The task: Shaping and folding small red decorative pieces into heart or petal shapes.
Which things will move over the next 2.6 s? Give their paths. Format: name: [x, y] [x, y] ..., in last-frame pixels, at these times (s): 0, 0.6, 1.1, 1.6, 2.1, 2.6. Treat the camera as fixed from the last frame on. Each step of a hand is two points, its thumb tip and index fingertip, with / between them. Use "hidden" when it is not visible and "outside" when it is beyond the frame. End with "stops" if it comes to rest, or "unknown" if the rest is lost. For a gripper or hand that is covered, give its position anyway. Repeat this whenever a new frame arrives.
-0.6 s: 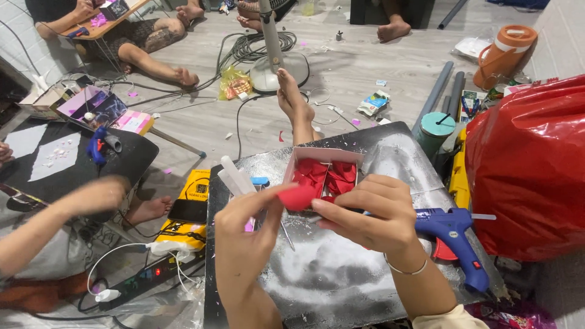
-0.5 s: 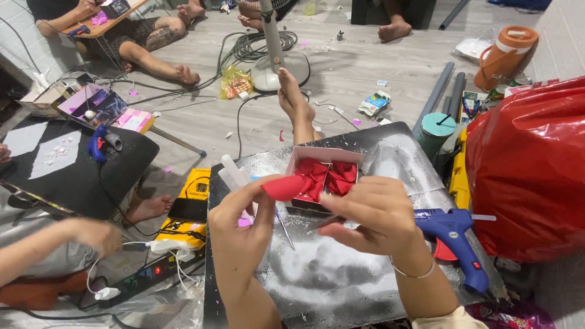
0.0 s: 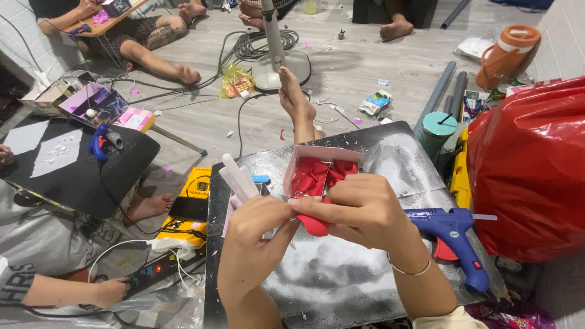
red fabric petal: [313, 222] [284, 192] [316, 220] [309, 196] [258, 174] [322, 224]
left hand: [297, 225]/[297, 216] [282, 201]/[291, 183] [297, 223]/[303, 208] [299, 204]/[309, 181] [255, 179]/[268, 164] [305, 222]/[314, 207]
right hand: [308, 221]/[295, 205] [326, 215]/[320, 177] [312, 225]/[294, 204] [310, 185]/[301, 178] [322, 205]/[321, 172] [318, 231]/[304, 203]

